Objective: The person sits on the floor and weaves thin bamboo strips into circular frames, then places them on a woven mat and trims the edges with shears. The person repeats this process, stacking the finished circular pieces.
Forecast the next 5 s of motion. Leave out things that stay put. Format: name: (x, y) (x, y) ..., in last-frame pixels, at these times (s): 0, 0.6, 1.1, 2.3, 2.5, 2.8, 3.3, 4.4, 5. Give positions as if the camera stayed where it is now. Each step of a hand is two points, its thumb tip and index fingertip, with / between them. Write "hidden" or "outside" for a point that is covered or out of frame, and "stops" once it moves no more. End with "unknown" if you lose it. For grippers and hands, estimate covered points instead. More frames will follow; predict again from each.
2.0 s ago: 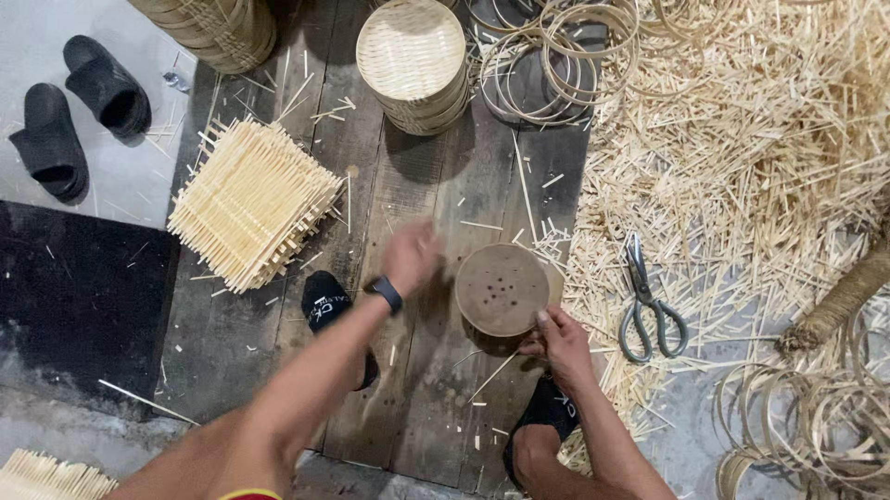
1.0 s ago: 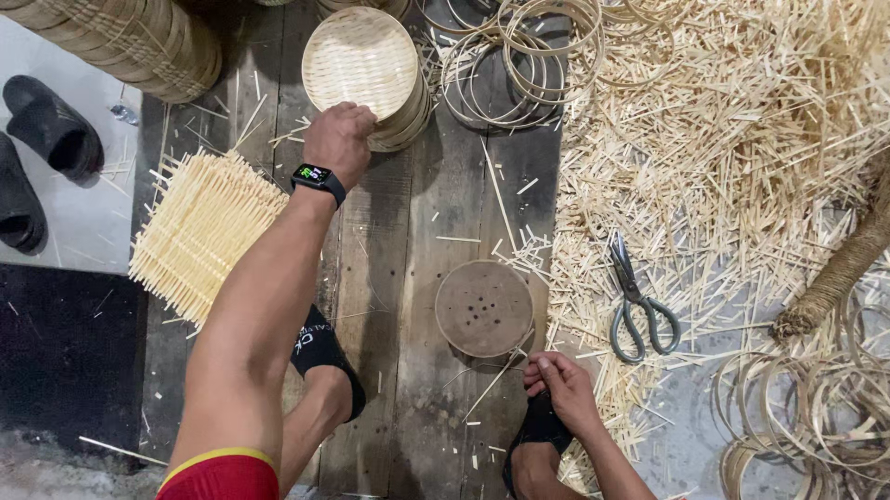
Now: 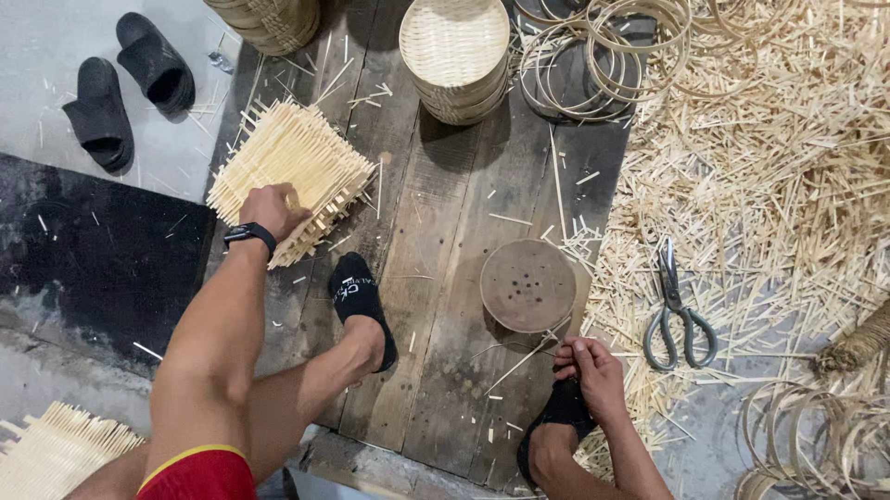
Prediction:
woven bamboo mat: (289, 174) (529, 286) (528, 296) (541, 312) stops
thin bamboo ring: hidden hidden hidden outside (808, 471) (693, 420) (569, 442) (558, 347) (540, 297)
left hand: (309, 212)/(293, 206) (502, 332)/(520, 320) (478, 285)/(471, 277) (462, 268)/(447, 245) (572, 353)/(577, 334) (616, 349)/(642, 346) (595, 346)/(568, 331) (515, 252)/(512, 284) (485, 252)/(481, 255)
right hand: (579, 343)/(565, 343) (604, 315)/(582, 310) (562, 320)/(571, 318) outside outside (799, 452)/(840, 426) (620, 419)/(628, 400) (666, 314)/(633, 332) (603, 307)/(606, 300)

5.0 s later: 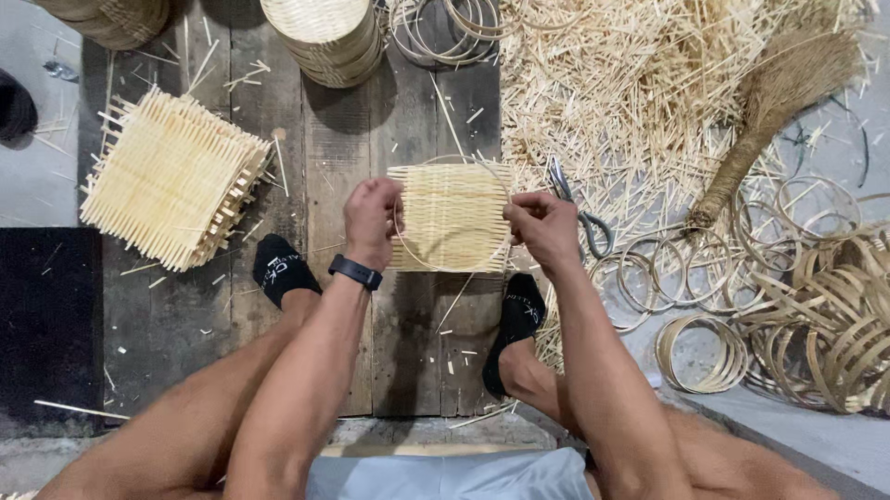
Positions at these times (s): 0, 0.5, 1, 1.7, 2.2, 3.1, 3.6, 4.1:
metal shears: (573, 206) (573, 206) (573, 206) (573, 206) (573, 206) (573, 206) (571, 216) (568, 228)
thin bamboo ring: (453, 214) (447, 226) (443, 227) (447, 231) (456, 234) (447, 236) (441, 233) (456, 224)
left hand: (394, 186)/(392, 189) (403, 216)/(399, 208) (401, 219)/(395, 213) (404, 225)/(395, 219) (452, 188)/(453, 186) (454, 198)/(450, 190) (413, 272)/(424, 257) (473, 254)/(448, 197)
right hand: (507, 208)/(509, 203) (489, 219)/(495, 210) (487, 217)/(492, 210) (480, 230)/(489, 220) (432, 262)/(437, 217) (494, 159)/(483, 174) (577, 255)/(589, 249) (556, 261)/(567, 251)

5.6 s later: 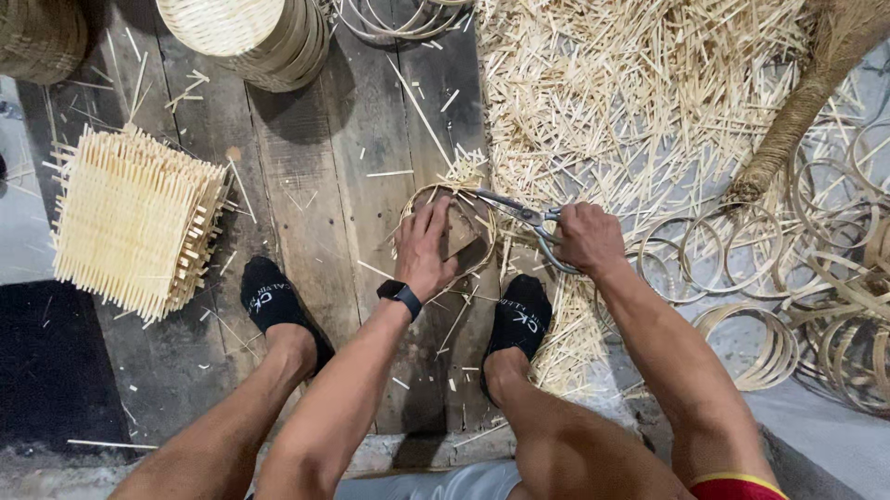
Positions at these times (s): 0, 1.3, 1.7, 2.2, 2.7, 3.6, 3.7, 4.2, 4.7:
round wooden mold: (448, 231) (446, 229) (445, 228) (447, 228) (447, 231) (452, 235) (456, 244) (464, 256) (457, 252)
metal shears: (533, 219) (528, 219) (528, 222) (523, 215) (519, 213) (599, 197) stops
woven bamboo mat: (448, 229) (443, 228) (445, 225) (447, 225) (447, 229) (452, 235) (456, 244) (464, 254) (457, 252)
thin bamboo ring: (448, 231) (446, 229) (445, 228) (447, 228) (447, 231) (452, 235) (456, 244) (464, 254) (457, 252)
left hand: (454, 263)/(445, 200) (481, 252)/(443, 201) (466, 255)/(462, 205) (449, 262)/(455, 196) (473, 262)/(477, 215) (473, 244)/(452, 214) (448, 217)/(436, 204) (462, 204)/(457, 199) (419, 234)/(414, 231)
right hand: (550, 227)/(566, 219) (539, 232)/(559, 217) (538, 233)/(559, 218) (530, 238)/(559, 219) (534, 233)/(554, 215) (584, 224)/(622, 209) (572, 225)/(604, 201) (488, 233)/(497, 239) (528, 226)/(526, 218)

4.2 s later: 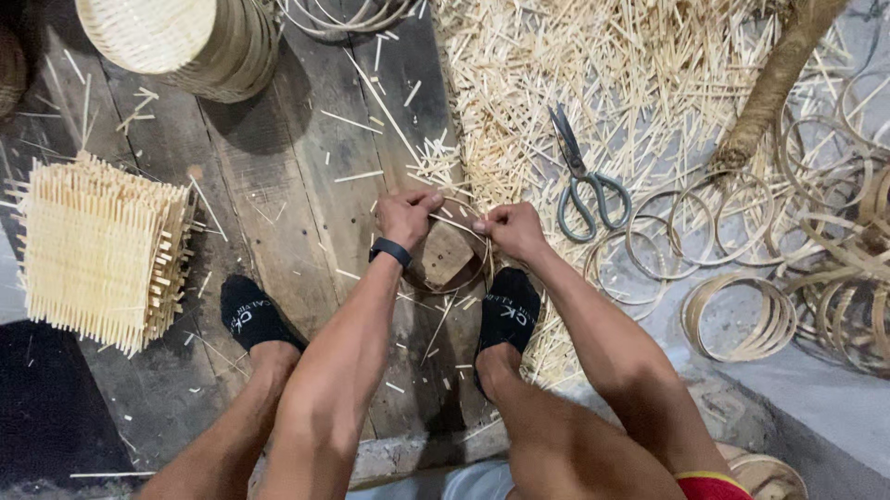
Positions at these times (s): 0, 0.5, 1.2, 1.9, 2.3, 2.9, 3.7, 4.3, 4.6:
round wooden mold: (446, 247) (441, 243) (442, 230) (452, 236) (465, 234) (493, 240) (473, 276) (472, 274) (444, 231)
woven bamboo mat: (446, 246) (440, 244) (441, 233) (426, 226) (439, 223) (386, 230) outside outside outside
thin bamboo ring: (446, 246) (440, 244) (441, 233) (426, 226) (439, 223) (386, 230) outside outside outside
left hand: (439, 194)/(434, 189) (399, 229)/(394, 226) (416, 255)/(424, 256) (415, 237)/(415, 206) (435, 222)/(429, 201) (342, 187)/(347, 192) (212, 90)/(220, 62) (191, 65)/(196, 37) (403, 194)/(401, 187)
right hand: (467, 222)/(478, 227) (507, 211)/(505, 202) (469, 250)/(468, 254) (443, 256)/(462, 222) (457, 244)/(458, 222) (527, 261)/(499, 219) (504, 291)/(485, 257) (501, 288)/(483, 269) (488, 231)/(457, 229)

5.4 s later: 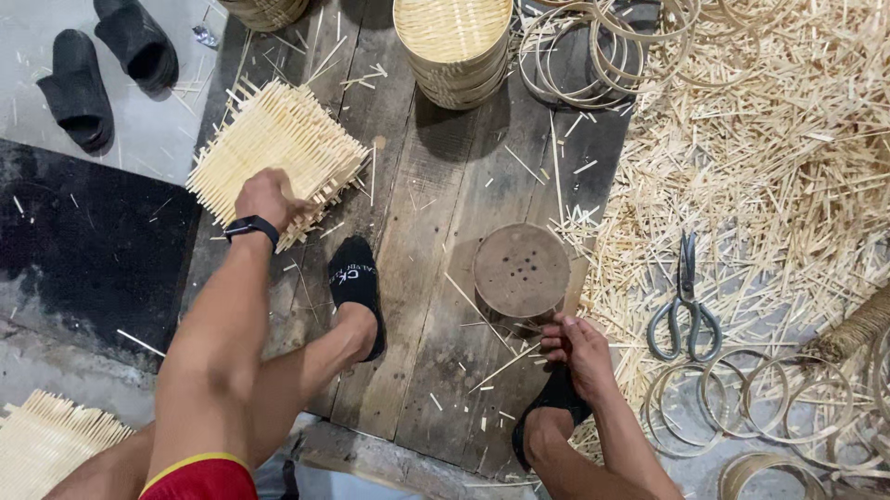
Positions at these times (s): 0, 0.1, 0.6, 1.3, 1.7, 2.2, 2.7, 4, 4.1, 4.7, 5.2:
woven bamboo mat: (275, 156) (275, 156) (314, 152) (312, 171) (296, 174) (319, 135) (522, 278) stops
woven bamboo mat: hidden hidden hidden hidden hidden (351, 189) (321, 172) stops
thin bamboo ring: hidden hidden hidden hidden hidden hidden hidden (739, 404) (783, 402) (753, 469) (586, 445)
left hand: (314, 204)/(285, 194) (311, 203)/(290, 186) (348, 197)/(331, 175) (302, 208)/(276, 203) (261, 195)/(257, 198) (265, 182)/(231, 166) (481, 260)/(478, 246) (577, 393)/(603, 376) (576, 405)/(611, 384) (704, 415)/(721, 385) (582, 266)/(556, 343)
right hand: (569, 317)/(554, 318) (567, 319)/(552, 319) (565, 315)/(550, 317) (570, 321)/(556, 321) (569, 319)/(556, 319) (585, 313)/(569, 311) (561, 295)/(571, 286) (700, 399)/(709, 403) (739, 404)/(741, 410) (794, 448)/(803, 427) (585, 359)/(587, 352)

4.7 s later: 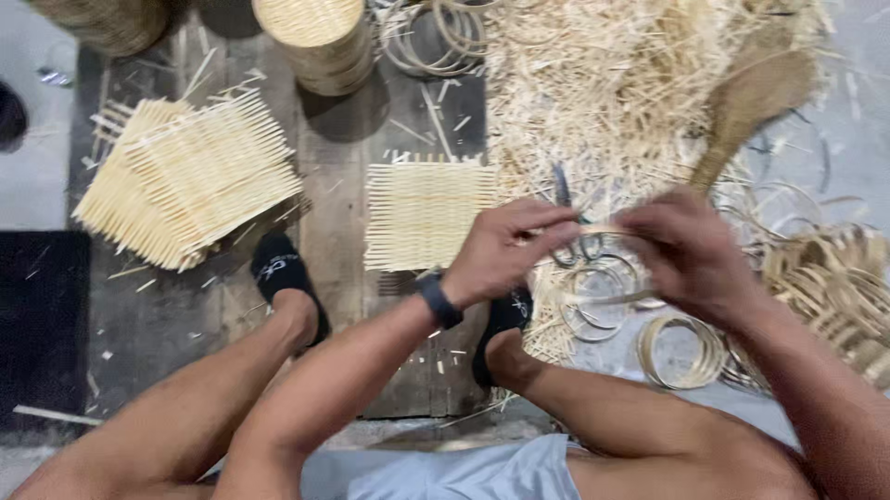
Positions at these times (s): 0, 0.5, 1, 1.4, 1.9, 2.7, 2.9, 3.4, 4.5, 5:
thin bamboo ring: (612, 264) (503, 295) (473, 202) (457, 222) (441, 214) (430, 224) (432, 225) stops
left hand: (566, 227)/(571, 207) (459, 159)/(460, 229) (397, 164)/(421, 191) (397, 172)/(403, 194) (387, 182)/(390, 188) (394, 215)/(386, 206) (396, 215)/(386, 209) (397, 219)/(388, 214) (432, 183)/(431, 185) (434, 176)/(426, 177)
right hand: (636, 249)/(635, 230) (482, 228)/(481, 220) (467, 249)/(479, 244) (524, 171)/(496, 199) (488, 209)/(491, 202) (468, 211)/(474, 205) (467, 211)/(475, 204) (467, 211)/(474, 205) (440, 181)/(449, 202) (443, 157)/(443, 180)

